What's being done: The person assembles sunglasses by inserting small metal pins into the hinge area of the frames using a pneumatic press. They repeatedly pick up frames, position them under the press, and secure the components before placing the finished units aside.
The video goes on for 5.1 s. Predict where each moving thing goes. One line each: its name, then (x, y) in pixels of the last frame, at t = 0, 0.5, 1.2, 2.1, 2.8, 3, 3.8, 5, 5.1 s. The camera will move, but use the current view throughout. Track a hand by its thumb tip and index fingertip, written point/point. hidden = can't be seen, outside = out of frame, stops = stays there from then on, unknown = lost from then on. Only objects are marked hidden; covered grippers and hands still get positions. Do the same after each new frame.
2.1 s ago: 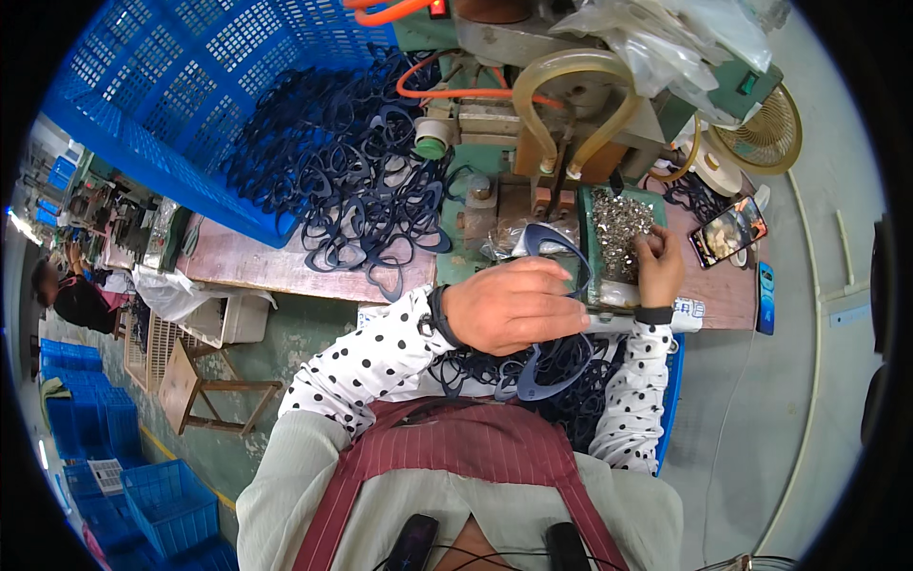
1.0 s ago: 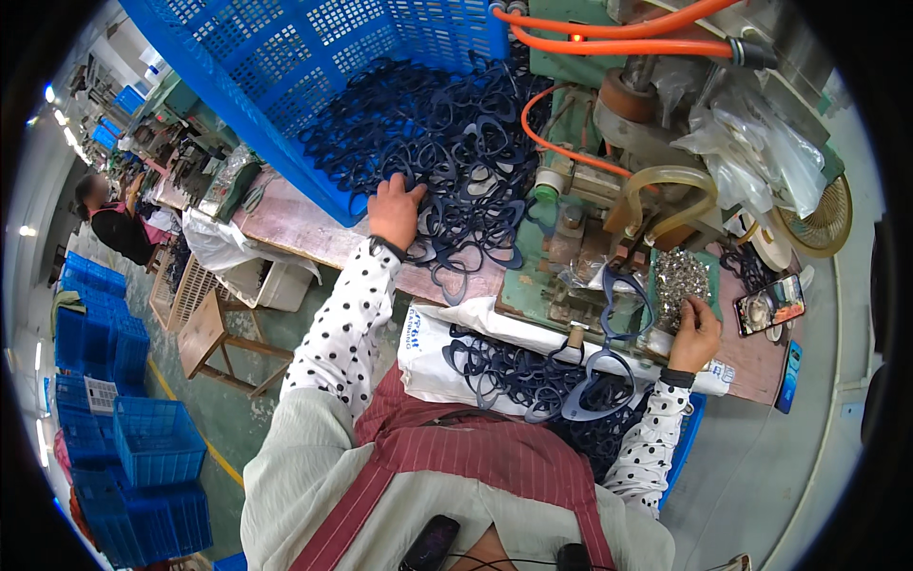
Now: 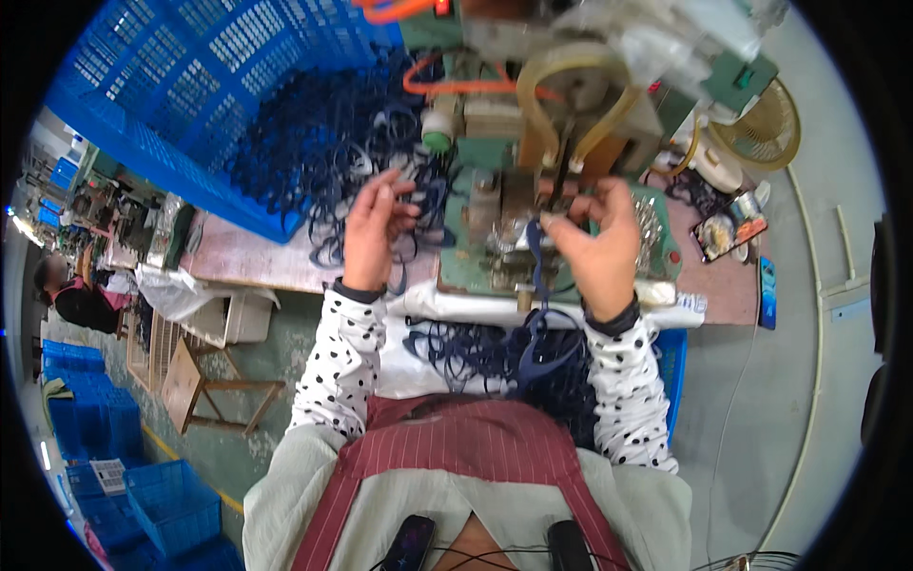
left hand: (381, 185)/(392, 168) (485, 382)/(477, 373) (466, 375)/(461, 369) (546, 280)/(560, 278) (478, 272)/(481, 272) (405, 220)/(383, 205) (383, 179)/(382, 181) (543, 319)/(569, 304) (552, 323)/(581, 308)
right hand: (548, 216)/(577, 184) (619, 226)/(635, 203) (614, 218)/(622, 210) (649, 241)/(653, 235) (656, 239)/(656, 233) (654, 246)/(655, 232) (622, 225)/(623, 215) (576, 215)/(607, 186) (615, 219)/(641, 195)

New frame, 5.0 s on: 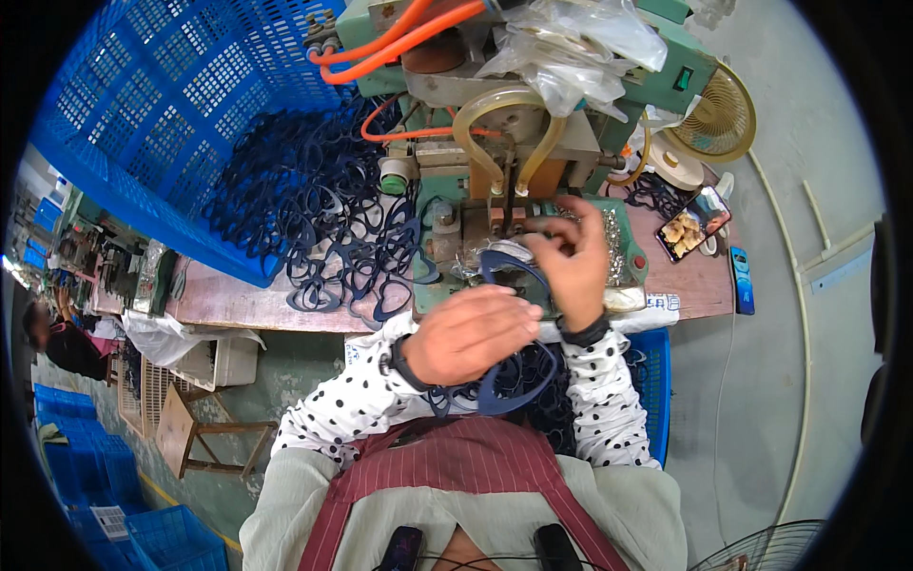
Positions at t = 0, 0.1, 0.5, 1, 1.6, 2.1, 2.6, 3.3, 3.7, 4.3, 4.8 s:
navy sunglasses frame: (516, 331) (522, 327) (522, 323) (517, 322) (517, 322) (528, 351) hidden hidden hidden hidden hidden
navy sunglasses frame: hidden hidden hidden hidden hidden (489, 278) (523, 352) (533, 319) (527, 322) stops
left hand: (508, 339)/(530, 322) (519, 341)/(543, 324) (519, 333)/(541, 316) (387, 302)/(390, 288) (333, 248)/(331, 244) (513, 325)/(535, 313) (518, 358)/(543, 352) (524, 336)/(550, 323) (398, 247)/(390, 240) (375, 240)/(371, 223) (386, 263)/(379, 240)
right hand: (534, 237)/(563, 205) (575, 235)/(599, 209) (609, 265)/(618, 259) (616, 250)/(617, 247) (601, 248)/(602, 243) (526, 257)/(535, 230) (521, 240)/(550, 205) (603, 256)/(608, 253) (614, 252)/(617, 249) (593, 247)/(593, 238) (520, 253)/(542, 224)

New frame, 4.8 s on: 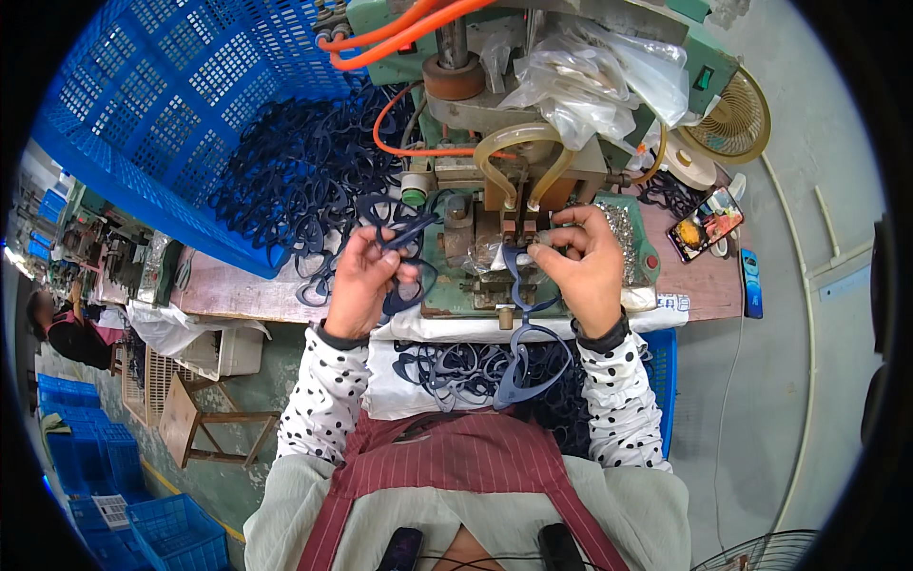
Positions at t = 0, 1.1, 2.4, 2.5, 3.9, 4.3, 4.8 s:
navy sunglasses frame: (397, 254) (493, 349) (505, 326) (511, 321) (511, 374) hidden hidden
navy sunglasses frame: (407, 233) (531, 332) (514, 274) (519, 270) (522, 270) (509, 242) (478, 226)
navy sunglasses frame: hidden hidden hidden hidden (511, 311) (479, 281) (426, 265)
left hand: (394, 256)/(387, 233) (489, 335)/(495, 320) (481, 288)/(516, 285) (483, 286)/(524, 287) (513, 286)/(526, 301) (433, 275)/(454, 265) (417, 235)/(432, 225)
right hand: (532, 249)/(554, 220) (529, 238)/(553, 203) (600, 248)/(606, 248) (601, 246)/(606, 248) (603, 246)/(603, 232) (536, 246)/(549, 216) (515, 238)/(550, 201)

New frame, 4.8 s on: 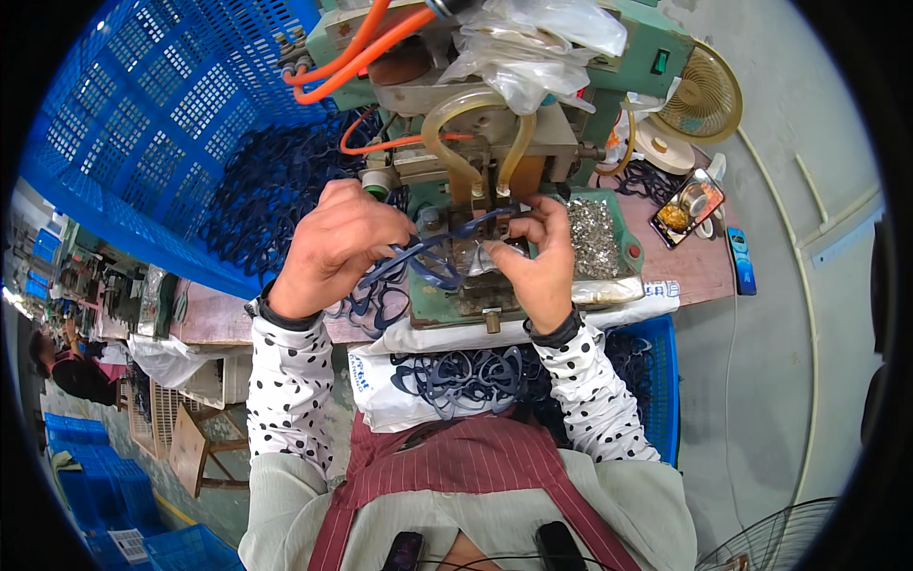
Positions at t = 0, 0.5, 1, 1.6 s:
navy sunglasses frame: (449, 236) (470, 258) (515, 320) (516, 320)
navy sunglasses frame: (399, 278) (453, 306) (538, 318) (520, 339)
left hand: (389, 250)/(401, 239) (422, 295)/(424, 289) (514, 332)/(531, 315) (512, 330)/(526, 308)
right hand: (489, 244)/(521, 204) (495, 241)/(527, 198) (604, 237)/(613, 223) (593, 250)/(603, 249)

